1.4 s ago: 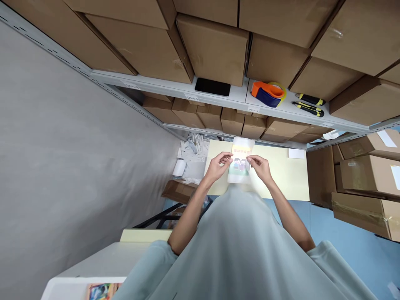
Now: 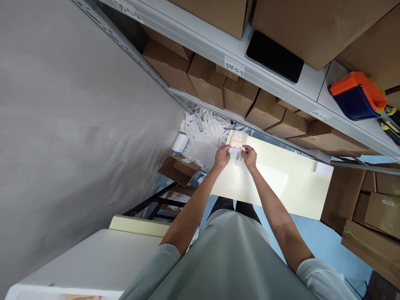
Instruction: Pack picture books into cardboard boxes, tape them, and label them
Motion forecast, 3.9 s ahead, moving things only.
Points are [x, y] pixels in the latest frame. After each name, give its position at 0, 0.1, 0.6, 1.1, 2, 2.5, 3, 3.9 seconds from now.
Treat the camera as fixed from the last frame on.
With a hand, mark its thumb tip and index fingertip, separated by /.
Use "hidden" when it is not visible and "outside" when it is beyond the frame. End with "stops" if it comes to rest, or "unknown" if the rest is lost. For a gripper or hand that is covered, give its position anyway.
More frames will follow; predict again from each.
left hand: [228, 153]/[233, 147] [229, 154]/[233, 147] [226, 192]/[227, 190] outside outside outside outside unknown
right hand: [242, 151]/[242, 146] [242, 151]/[241, 147] [251, 183]/[249, 176] outside outside outside outside unknown

